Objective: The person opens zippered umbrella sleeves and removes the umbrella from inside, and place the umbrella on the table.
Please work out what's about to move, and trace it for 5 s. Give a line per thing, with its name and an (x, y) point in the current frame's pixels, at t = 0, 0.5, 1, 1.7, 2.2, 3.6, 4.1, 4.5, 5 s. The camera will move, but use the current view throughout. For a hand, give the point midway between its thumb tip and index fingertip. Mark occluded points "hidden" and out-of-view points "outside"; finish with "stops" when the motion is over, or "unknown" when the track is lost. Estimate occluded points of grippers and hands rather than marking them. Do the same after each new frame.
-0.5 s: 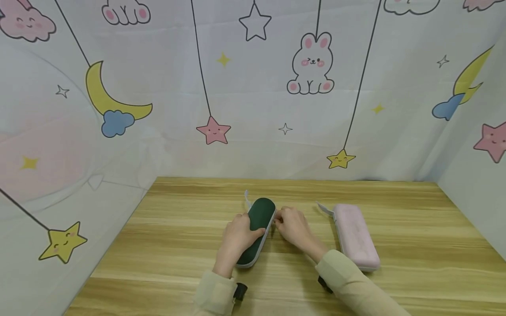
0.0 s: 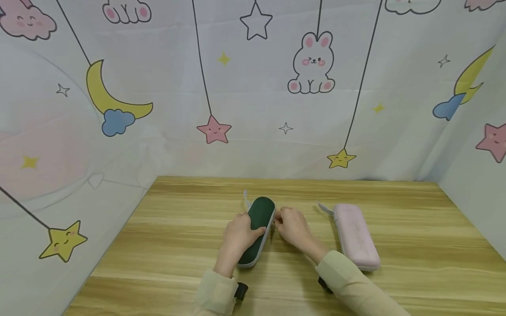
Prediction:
right hand: (270, 220) (270, 221) (269, 221) (268, 222) (268, 224) (267, 229) (268, 229) (269, 230) (270, 232)

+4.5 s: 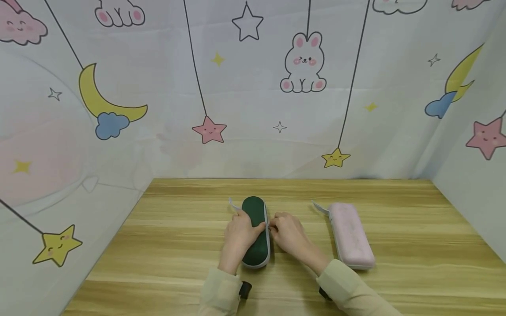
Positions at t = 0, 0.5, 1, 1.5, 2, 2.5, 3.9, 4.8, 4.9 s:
right hand: (265, 228) (267, 230) (268, 232) (269, 234) (271, 236) (273, 238) (278, 243) (281, 246) (281, 246)

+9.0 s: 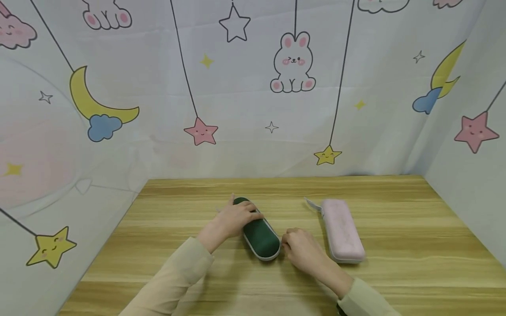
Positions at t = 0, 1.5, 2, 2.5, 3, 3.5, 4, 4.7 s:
left hand: (250, 221) (248, 226) (246, 228) stops

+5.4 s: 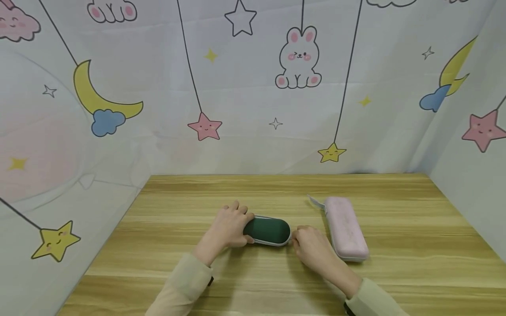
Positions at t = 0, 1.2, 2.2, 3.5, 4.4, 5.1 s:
left hand: (250, 227) (251, 228) (251, 229) (249, 230) (240, 232) (241, 232)

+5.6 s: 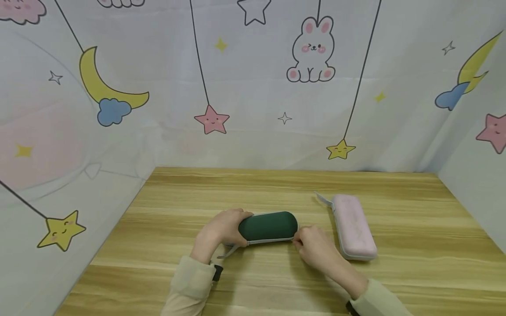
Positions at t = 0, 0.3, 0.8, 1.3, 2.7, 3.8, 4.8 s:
right hand: (290, 242) (289, 243) (283, 245) (283, 245) (277, 247) (266, 247) (259, 250)

